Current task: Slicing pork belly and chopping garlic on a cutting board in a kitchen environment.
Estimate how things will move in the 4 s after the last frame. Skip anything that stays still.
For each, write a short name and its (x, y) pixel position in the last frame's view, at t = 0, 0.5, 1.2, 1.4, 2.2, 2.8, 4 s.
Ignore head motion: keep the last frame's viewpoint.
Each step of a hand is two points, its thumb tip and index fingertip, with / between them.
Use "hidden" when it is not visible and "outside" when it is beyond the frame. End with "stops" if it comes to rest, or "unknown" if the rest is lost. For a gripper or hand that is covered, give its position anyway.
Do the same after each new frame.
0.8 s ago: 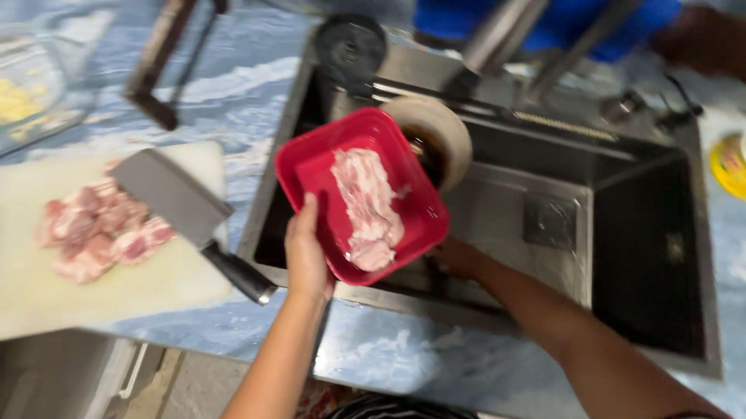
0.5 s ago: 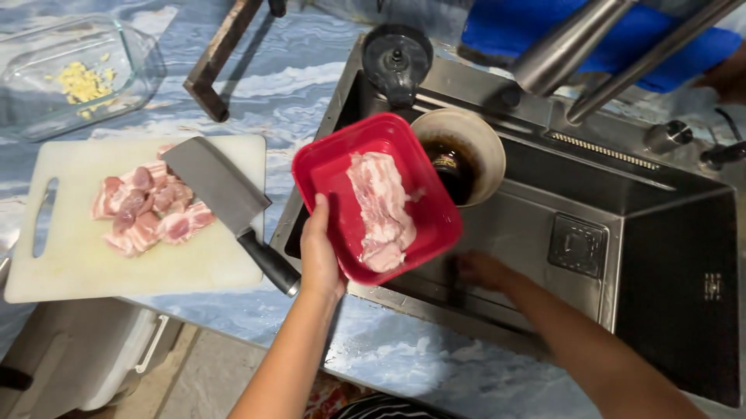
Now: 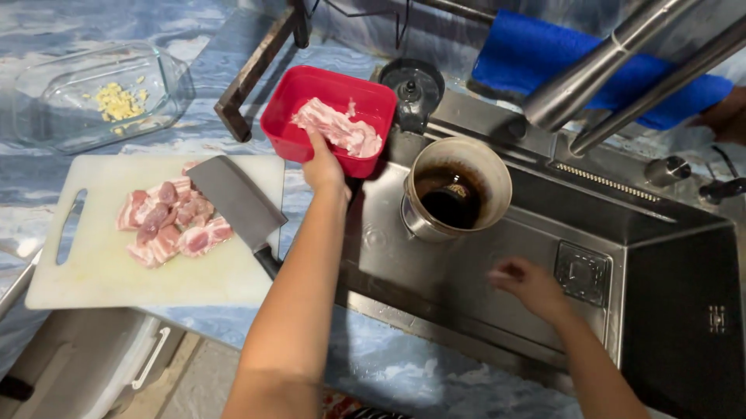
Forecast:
small piece of pork: (501, 276) (417, 228) (380, 249) (394, 250) (395, 246) (395, 242) (312, 120)
dark purple cup: (450, 200) (450, 200) (438, 197) (438, 186) (456, 178) (436, 200) (436, 200)
left hand: (309, 126)/(322, 145) (422, 235)/(422, 215) (380, 246)/(378, 243) (386, 245)/(388, 239) (404, 241)/(397, 241) (386, 234)/(390, 227) (322, 134)/(323, 110)
right hand: (495, 279)/(495, 275) (423, 234)/(425, 211) (445, 198)/(453, 211) (454, 202)/(456, 218) (463, 199)/(450, 209) (404, 239)/(399, 222) (411, 246)/(399, 232)

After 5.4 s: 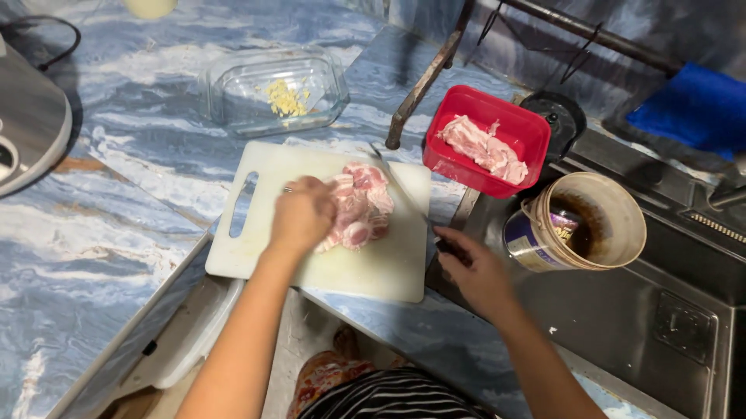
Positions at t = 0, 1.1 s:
red plastic tub with pork belly: (486, 141) (472, 152)
left hand: (331, 208)/(333, 197) (463, 174)/(452, 179)
right hand: (442, 259)/(438, 233) (407, 279)/(406, 248)

